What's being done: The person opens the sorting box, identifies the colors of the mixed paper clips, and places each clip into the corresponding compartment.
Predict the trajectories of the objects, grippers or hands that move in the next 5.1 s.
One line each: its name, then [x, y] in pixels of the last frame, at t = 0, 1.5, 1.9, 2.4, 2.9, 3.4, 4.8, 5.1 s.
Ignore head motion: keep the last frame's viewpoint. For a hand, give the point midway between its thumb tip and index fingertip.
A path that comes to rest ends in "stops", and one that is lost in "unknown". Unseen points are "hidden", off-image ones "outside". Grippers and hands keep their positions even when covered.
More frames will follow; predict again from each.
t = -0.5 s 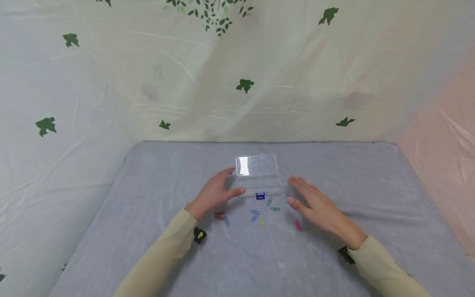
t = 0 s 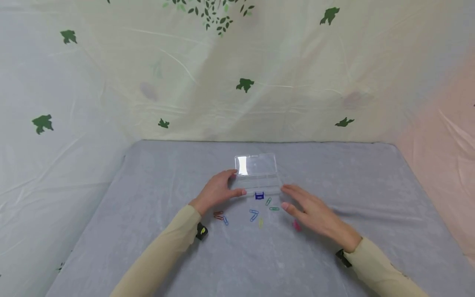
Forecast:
green paper clip: [275, 209] [274, 209] [275, 212] [275, 210] [276, 208] [277, 205] [276, 173] [275, 173]
right hand: [283, 196] [273, 213] [275, 214] [276, 214] [276, 214] [278, 208] [278, 176] [277, 175]

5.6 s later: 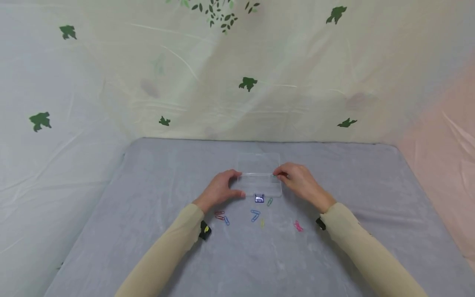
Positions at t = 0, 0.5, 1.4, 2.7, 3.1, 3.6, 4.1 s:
green paper clip: [270, 201] [270, 201] [270, 201] [272, 211] [272, 212] [273, 212] hidden
right hand: [277, 176] [278, 178] [272, 199] [270, 212] [270, 212] [272, 215] [274, 215]

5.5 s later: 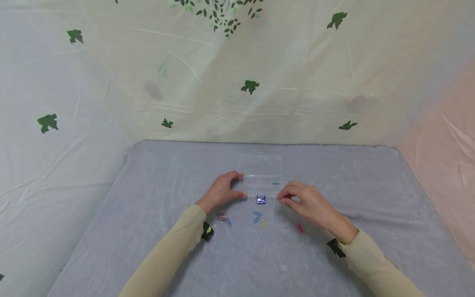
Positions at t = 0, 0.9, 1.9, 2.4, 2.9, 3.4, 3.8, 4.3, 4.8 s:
green paper clip: [280, 199] [280, 184] [280, 176] [279, 176] [277, 178] stops
right hand: [280, 202] [283, 188] [281, 177] [280, 176] [279, 178] [278, 180] [280, 180] [285, 184] [291, 194]

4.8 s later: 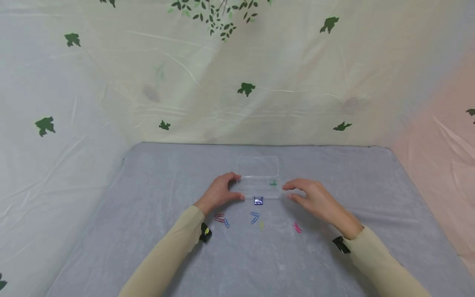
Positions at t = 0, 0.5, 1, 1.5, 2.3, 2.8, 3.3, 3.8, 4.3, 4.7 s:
pink paper clip: [296, 226] [296, 226] [296, 226] [296, 226] [297, 228] [296, 224] [297, 216] [295, 203] [289, 192] [285, 185]
right hand: [287, 194] [293, 203] [296, 217] [294, 226] [298, 226] [299, 222] [300, 214] [298, 203] [293, 194] [288, 186]

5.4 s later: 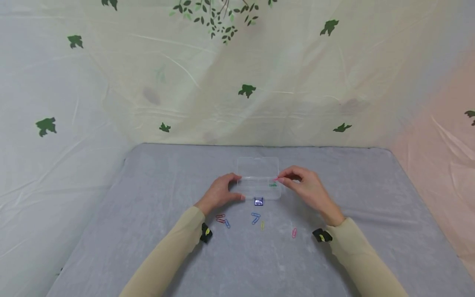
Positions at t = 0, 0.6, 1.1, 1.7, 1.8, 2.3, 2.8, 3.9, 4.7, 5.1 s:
pink paper clip: [277, 179] [271, 177] [268, 177] [266, 179] [265, 179] [264, 182] stops
right hand: [279, 179] [273, 177] [269, 177] [267, 179] [267, 179] [265, 180] [274, 180] [287, 200] [293, 216] [293, 225]

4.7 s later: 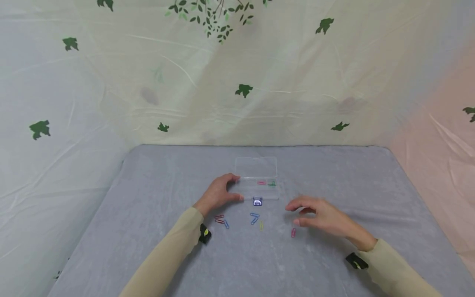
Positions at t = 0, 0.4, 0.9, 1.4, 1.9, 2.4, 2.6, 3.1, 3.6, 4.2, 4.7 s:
pink paper clip: [293, 233] [293, 233] [293, 233] [294, 234] [293, 234] [291, 226] [290, 222] [290, 211] [287, 200] [283, 188] [278, 183]
right hand: [291, 216] [291, 225] [291, 232] [291, 233] [293, 235] [292, 224] [292, 221] [290, 210] [289, 201] [286, 189] [281, 183]

